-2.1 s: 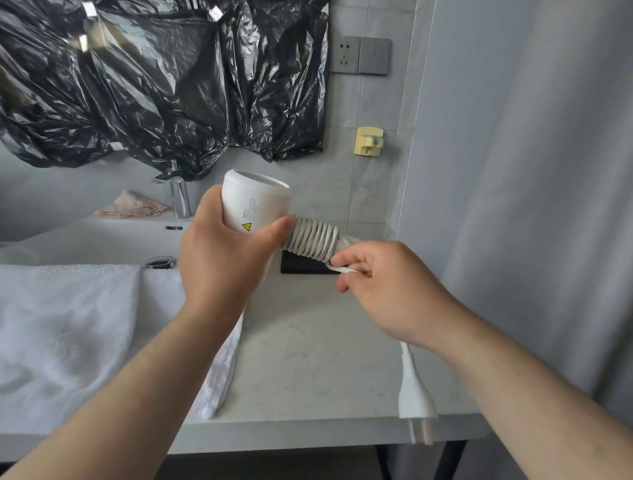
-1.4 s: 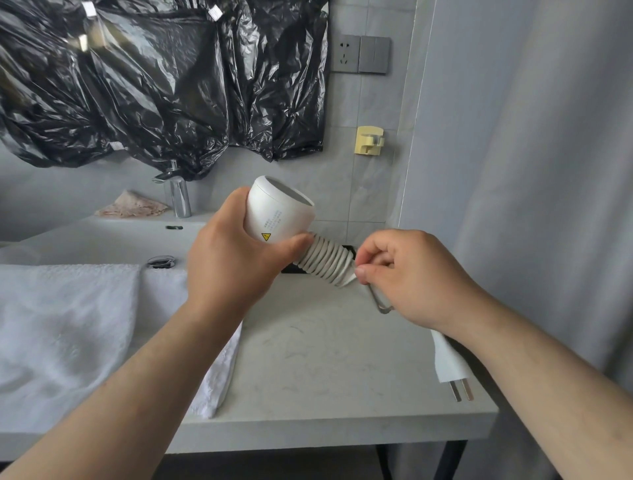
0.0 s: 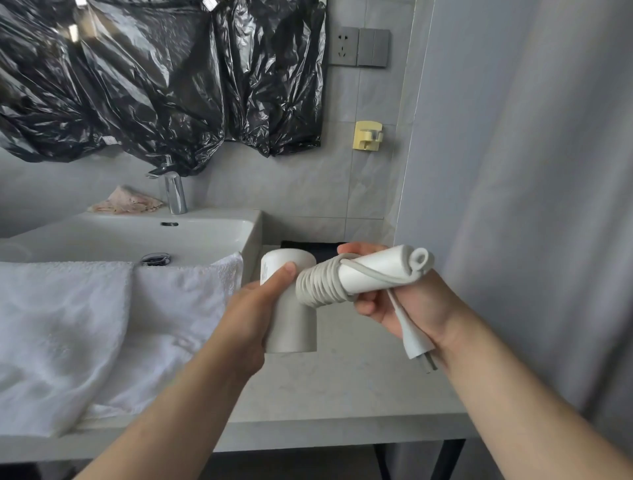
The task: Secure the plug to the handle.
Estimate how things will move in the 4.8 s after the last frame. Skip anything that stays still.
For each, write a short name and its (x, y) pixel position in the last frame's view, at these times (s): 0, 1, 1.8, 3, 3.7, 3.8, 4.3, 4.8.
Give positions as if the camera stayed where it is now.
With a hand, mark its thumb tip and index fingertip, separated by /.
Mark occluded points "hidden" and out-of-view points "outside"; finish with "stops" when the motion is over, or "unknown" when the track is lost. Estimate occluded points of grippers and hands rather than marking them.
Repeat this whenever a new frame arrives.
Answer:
white hair dryer with cord: (318, 287) (336, 347) (342, 349) (340, 350) (340, 346) stops
left hand: (301, 268)/(306, 282) (341, 351)/(314, 310) (350, 338)/(340, 302) (347, 342)/(332, 325) (350, 343)/(335, 314) (349, 345)/(333, 319) (351, 343)/(332, 307) (345, 343)/(338, 332)
right hand: (356, 261)/(339, 255) (340, 312)/(331, 310) (388, 266)/(382, 261) (375, 341)/(355, 316) (391, 348)/(379, 331) (380, 338)/(380, 329) (377, 336)/(369, 312) (376, 318)/(358, 292)

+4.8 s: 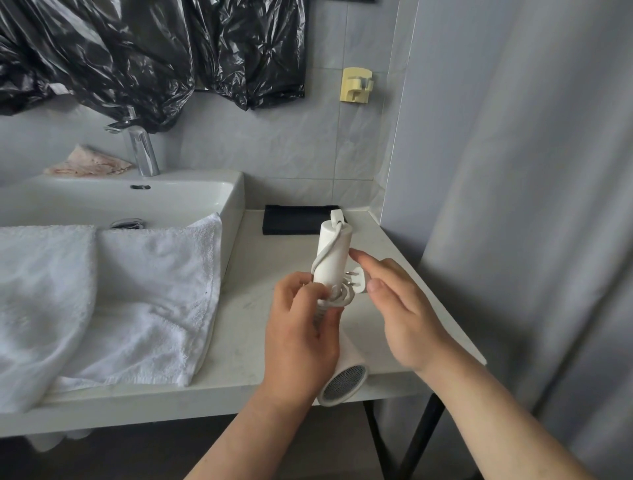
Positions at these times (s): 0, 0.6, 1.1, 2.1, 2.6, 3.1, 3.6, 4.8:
white hair dryer with cord: (332, 305) (330, 306) (337, 312) (339, 311) (339, 312) (348, 313) stops
left hand: (334, 303)/(326, 292) (332, 300)/(323, 283) (332, 295)/(323, 274) (333, 290)/(332, 253) (332, 284)/(342, 288) (342, 288)/(350, 273) (344, 286)/(350, 279) (349, 286)/(354, 288)
right hand: (367, 275)/(347, 249) (344, 310)/(345, 286) (353, 297)/(354, 294) (352, 303)/(350, 299) (366, 311)/(361, 307) (352, 312)/(376, 306) (382, 297)/(382, 276) (375, 295)/(381, 300)

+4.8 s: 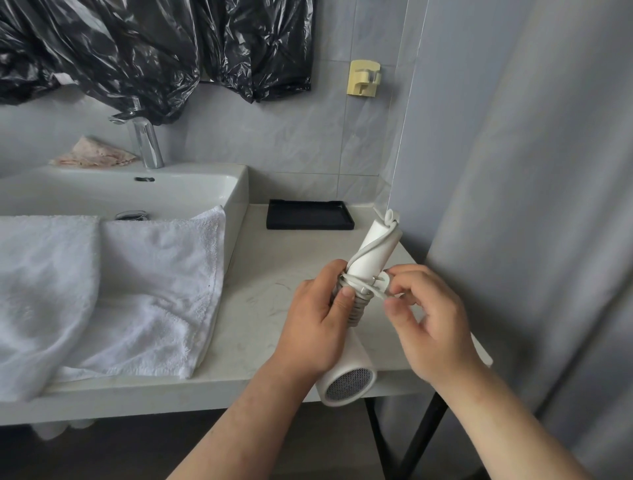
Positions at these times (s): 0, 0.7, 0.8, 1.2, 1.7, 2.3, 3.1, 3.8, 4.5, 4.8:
left hand: (354, 281)/(359, 283) (352, 281)/(356, 280) (352, 281)/(356, 280) (353, 283)/(356, 281) (349, 284)/(355, 275) (346, 287)/(358, 266) (348, 292)/(355, 280) (348, 288)/(340, 267) (355, 299)/(339, 307) (391, 351)/(369, 325)
right hand: (381, 291)/(387, 296) (385, 295)/(385, 277) (383, 293)/(385, 283) (384, 284)/(378, 278) (361, 297)/(371, 293) (358, 311)/(366, 306) (363, 297)/(361, 277) (357, 289)/(347, 273) (346, 271)/(354, 285) (345, 269)/(353, 291)

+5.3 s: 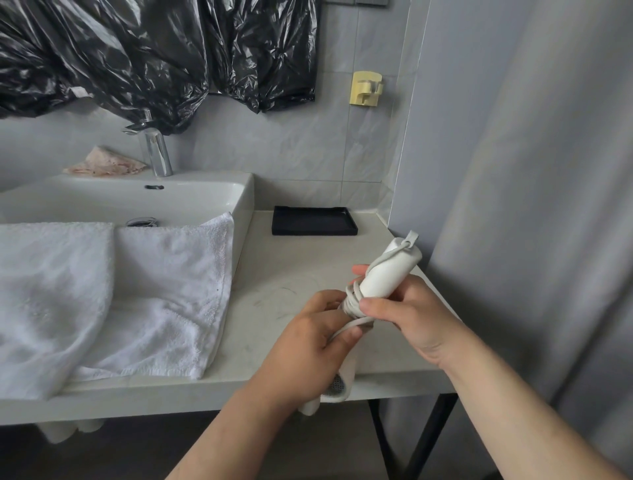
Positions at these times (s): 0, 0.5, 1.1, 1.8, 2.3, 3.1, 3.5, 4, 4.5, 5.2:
left hand: (360, 327)/(374, 320) (343, 314)/(326, 341) (336, 315)/(326, 339) (336, 308)/(328, 323) (325, 313)/(310, 334) (321, 316)/(304, 342) (320, 325)/(304, 357) (319, 324)/(306, 355) (322, 343)/(307, 375) (320, 335)/(307, 370)
right hand: (361, 305)/(352, 273) (358, 274)/(350, 279) (365, 283)/(355, 274) (357, 276)/(355, 270) (361, 283)/(359, 271) (363, 275)/(354, 284) (357, 278)/(358, 279) (353, 279)/(354, 282) (361, 264)/(354, 280) (361, 276)/(355, 282)

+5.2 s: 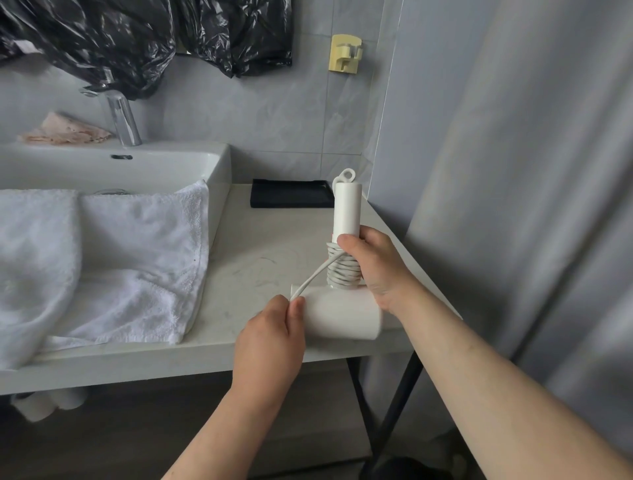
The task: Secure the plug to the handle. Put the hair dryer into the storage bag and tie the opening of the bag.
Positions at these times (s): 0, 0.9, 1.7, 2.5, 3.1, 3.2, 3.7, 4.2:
white hair dryer with cord: (343, 272) (352, 268) (331, 301) (313, 265) (311, 175) (314, 145) (296, 21) outside
left hand: (298, 296)/(285, 330) (282, 309)/(289, 335) (242, 311)/(278, 311) (268, 244)/(284, 248) (275, 155)/(288, 172) (277, 125)/(291, 141) outside/(261, 36) outside
right hand: (338, 239)/(332, 246) (357, 224)/(352, 237) (354, 250)/(348, 259) (319, 244)/(322, 249) (314, 155)/(316, 173) (315, 131)/(318, 150) outside/(285, 36) outside/(130, 19)

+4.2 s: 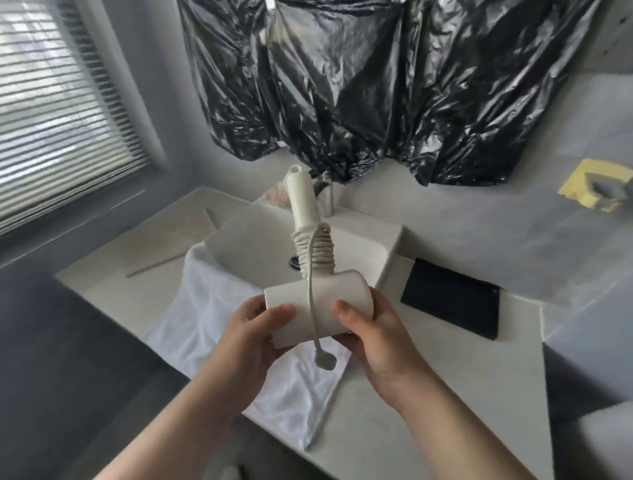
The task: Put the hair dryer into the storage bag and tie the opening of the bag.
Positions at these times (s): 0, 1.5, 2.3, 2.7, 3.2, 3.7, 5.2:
white hair dryer with cord: (316, 272) (136, 209) (169, 186) (183, 203) (186, 210) (179, 225) (175, 238)
beige drawstring storage bag: (166, 242) (166, 242) (166, 242) (173, 239) (181, 256) (175, 242) (164, 221)
left hand: (296, 312)/(303, 304) (122, 226)/(137, 239) (149, 192)/(163, 211) (162, 251)/(174, 241) (148, 247)/(166, 247) (165, 256)/(165, 261) (153, 235)/(148, 234)
right hand: (334, 306)/(335, 290) (137, 222)/(173, 213) (164, 190)/(179, 197) (180, 206)/(187, 210) (176, 209)/(191, 223) (169, 226)/(185, 235) (164, 231)/(181, 245)

